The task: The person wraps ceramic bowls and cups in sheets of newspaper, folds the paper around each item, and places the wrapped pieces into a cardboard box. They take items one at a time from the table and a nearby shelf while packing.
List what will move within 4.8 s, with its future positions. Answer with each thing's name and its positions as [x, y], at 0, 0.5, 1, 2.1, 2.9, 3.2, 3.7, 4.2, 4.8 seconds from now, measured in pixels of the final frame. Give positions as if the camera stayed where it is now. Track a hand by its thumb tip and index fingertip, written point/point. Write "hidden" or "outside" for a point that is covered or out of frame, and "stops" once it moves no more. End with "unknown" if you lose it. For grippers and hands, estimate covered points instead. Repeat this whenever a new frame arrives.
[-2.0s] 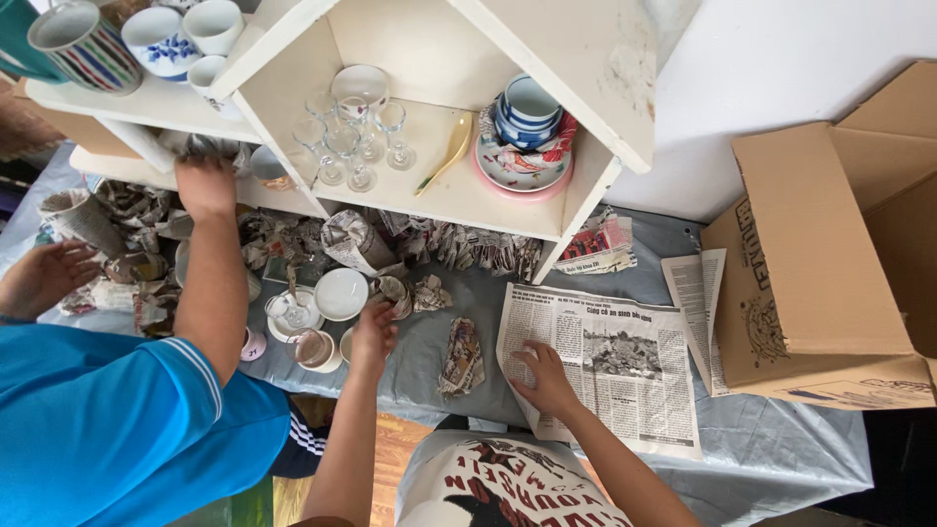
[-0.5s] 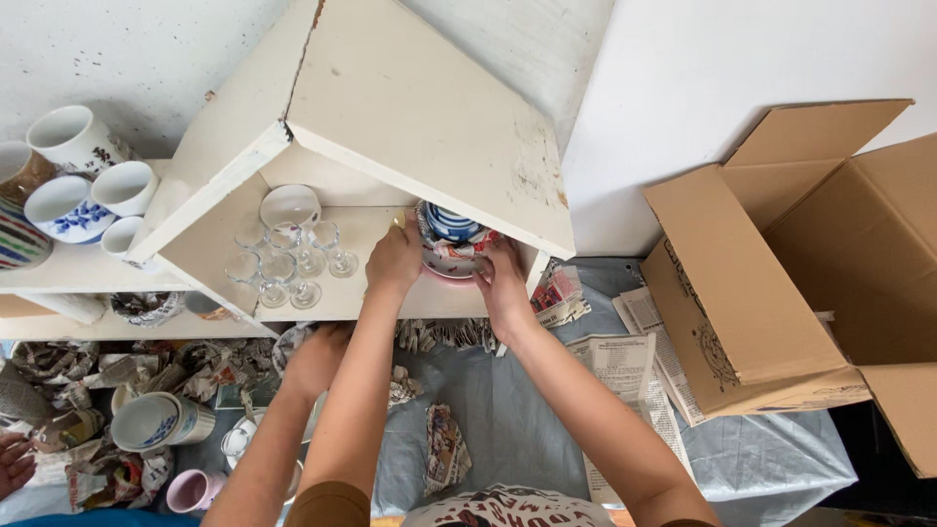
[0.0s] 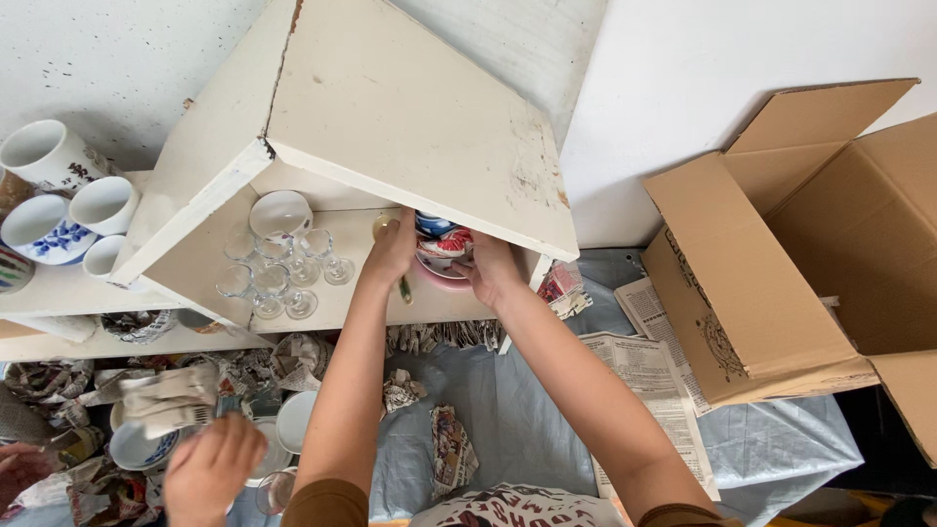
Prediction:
pink ceramic plate: [447, 275] [447, 275] [447, 275] [468, 260] [461, 319] [537, 414] [644, 411] stops
stack of patterned bowls and blue striped cups: [444, 243] [443, 241] [442, 243] [410, 234] [412, 241] [422, 251] [459, 262] [462, 266] [454, 250]
left hand: [410, 202]/[406, 213] [401, 198]/[404, 225] [409, 206]/[405, 211] [362, 229]/[387, 217] [363, 245]/[389, 228] [379, 259]/[409, 242] [427, 269]/[442, 253] [435, 269]/[434, 252] [421, 242]/[399, 244]
right hand: [472, 215]/[475, 215] [455, 223]/[453, 216] [457, 221]/[446, 217] [492, 250]/[488, 229] [473, 378]/[459, 350] [559, 471]/[554, 448] [621, 448]/[624, 434] [510, 322]/[493, 308] [473, 307]/[463, 293]

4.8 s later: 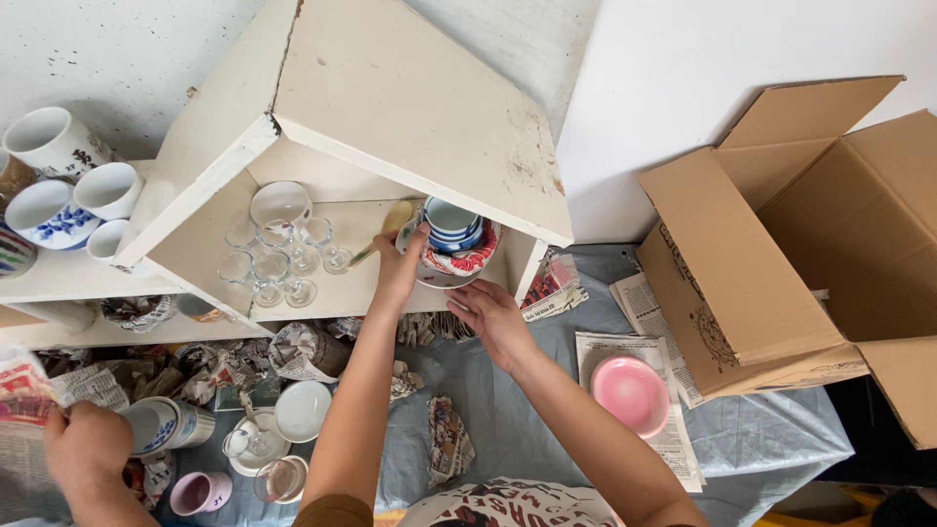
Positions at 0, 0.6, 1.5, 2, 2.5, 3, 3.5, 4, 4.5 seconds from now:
pink ceramic plate: [630, 395] [630, 395] [684, 408] [756, 430] [794, 404] [822, 402] [822, 402] [822, 402] [793, 413]
newspaper sheet with black-and-white photo: [637, 410] [637, 410] [637, 410] [631, 407] [591, 400] [629, 402] [635, 408] [591, 392] [589, 393]
left hand: [422, 229]/[400, 232] [434, 209]/[410, 207] [624, 435]/[615, 419] [633, 400]/[619, 407] [580, 393]/[576, 399] [603, 396]/[578, 374] [634, 411]/[638, 424] [522, 400]/[523, 406] [534, 406]/[528, 404]
right hand: [472, 292]/[463, 279] [464, 283]/[473, 254] [679, 424]/[683, 431] [751, 449]/[748, 451] [740, 417]/[752, 408] [669, 398]/[673, 411] [653, 430]/[671, 432] [736, 395]/[740, 397] [732, 420]/[727, 429]

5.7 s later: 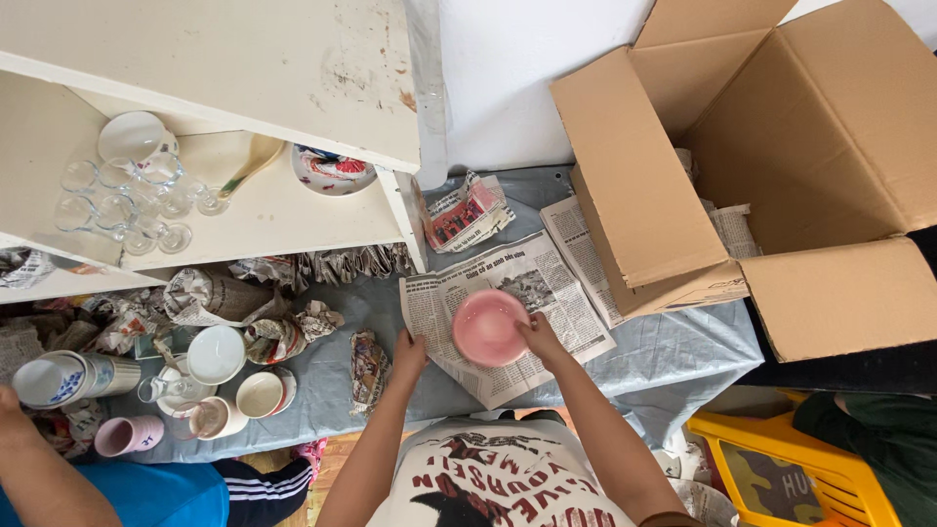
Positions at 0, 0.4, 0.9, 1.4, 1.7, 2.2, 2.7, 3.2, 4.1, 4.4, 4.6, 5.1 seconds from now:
pink ceramic plate: [490, 328] [497, 322] [509, 309] [509, 309] [509, 309] [509, 309] [509, 309] [509, 309] [509, 309] hidden hidden hidden
newspaper sheet with black-and-white photo: [508, 315] [516, 317] [527, 311] [526, 304] [520, 302] [506, 297] [505, 295] [518, 287] [506, 289] [494, 289] [495, 285] [498, 295]
left hand: [424, 326]/[424, 323] [439, 366]/[444, 367] [471, 335]/[476, 340] [507, 396]/[502, 349] [502, 364]/[498, 350] [500, 349]/[490, 343] [469, 292]/[464, 285] [505, 348]/[491, 311] [503, 333]/[487, 305] [504, 342]/[487, 305] [505, 348]/[494, 314] [497, 326]/[494, 318]
right hand: [510, 316]/[519, 314] [517, 310]/[525, 299] [573, 345]/[608, 347] [522, 343]/[510, 351] [518, 347]/[502, 342] [504, 380]/[501, 341] [512, 362]/[494, 338] [506, 366]/[497, 336] [536, 311]/[537, 304] [496, 321]/[494, 312] [493, 329]/[485, 317] [496, 260]/[497, 247]

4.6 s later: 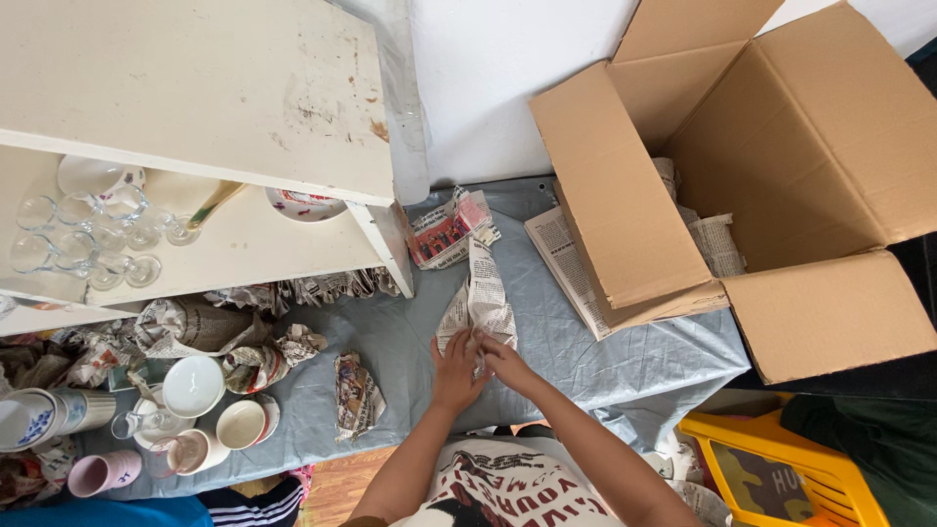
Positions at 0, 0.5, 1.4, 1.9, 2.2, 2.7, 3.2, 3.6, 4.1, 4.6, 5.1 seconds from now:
newspaper sheet with black-and-white photo: [477, 307] [481, 317] [475, 334] [476, 337] [476, 339] [467, 345] [453, 340] [434, 333] [639, 294] outside [762, 150]
left hand: [489, 372]/[478, 338] [481, 349]/[478, 341] [474, 356]/[464, 325] [489, 355]/[473, 312] [476, 349]/[470, 313] [460, 355]/[461, 331] [448, 340]/[456, 339] [425, 349]/[430, 329] [614, 329]/[614, 291] [843, 287]/[806, 272] [815, 284]/[799, 268]
right hand: [477, 352]/[469, 340] [478, 282]/[479, 267] [495, 387]/[474, 337] [486, 382]/[479, 339] [485, 380]/[471, 347] [478, 383]/[464, 357] [462, 376]/[445, 355] [452, 391]/[452, 373] [684, 337]/[696, 290] outside [783, 142]/[769, 107]

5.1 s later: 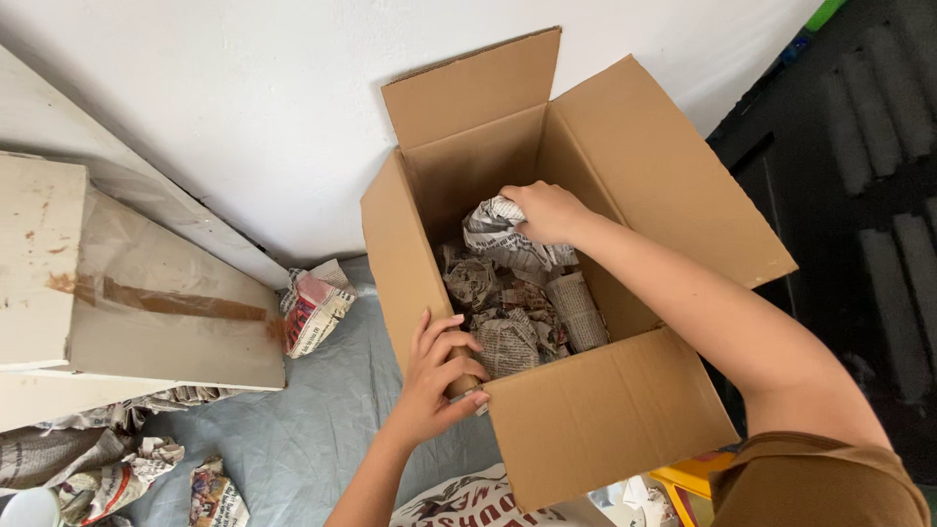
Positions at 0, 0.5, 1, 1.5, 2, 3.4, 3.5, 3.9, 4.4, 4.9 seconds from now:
newspaper sheet with black-and-white photo: [515, 234] [521, 222] [526, 253] [522, 252] [506, 187] [502, 232] stops
small bundle wrapped in colorful newspaper: [215, 495] [215, 495] [215, 495] [215, 495] [215, 495] [215, 495] [215, 495] [215, 495] [216, 495] [234, 453]
left hand: [491, 397]/[481, 380] [498, 380]/[486, 364] [494, 367]/[483, 354] [491, 365]/[482, 354] [490, 372]/[479, 357] [451, 397]/[451, 376] [439, 406]/[440, 383] [248, 477]/[237, 444] outside/[124, 509] [140, 488]/[150, 466]
right hand: [521, 229]/[505, 197] [528, 213]/[512, 183] [523, 235]/[517, 207] [529, 237]/[506, 202] [506, 187]/[491, 162] [443, 344]/[438, 315] [422, 361]/[420, 328] outside/[168, 500] [168, 515]/[167, 498] [187, 493]/[193, 476]

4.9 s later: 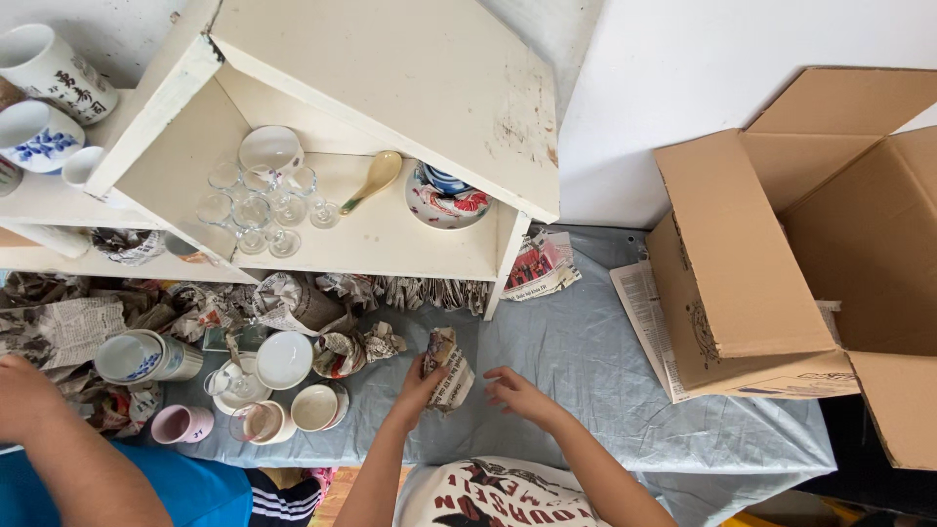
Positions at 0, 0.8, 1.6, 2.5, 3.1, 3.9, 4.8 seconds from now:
small bundle wrapped in colorful newspaper: [447, 369] [589, 372] [829, 236] hidden hidden hidden hidden
left hand: [448, 367]/[437, 352] [621, 410]/[619, 352] [908, 377]/[919, 341] [882, 356]/[900, 318] [892, 356]/[906, 314] [891, 359]/[910, 310] [450, 335]/[448, 322]
right hand: [494, 385]/[485, 373] [590, 374]/[595, 356] [918, 238]/outside [736, 188]/[714, 207] [742, 186]/[733, 205] [727, 228]/[734, 191] [608, 375]/[589, 350]

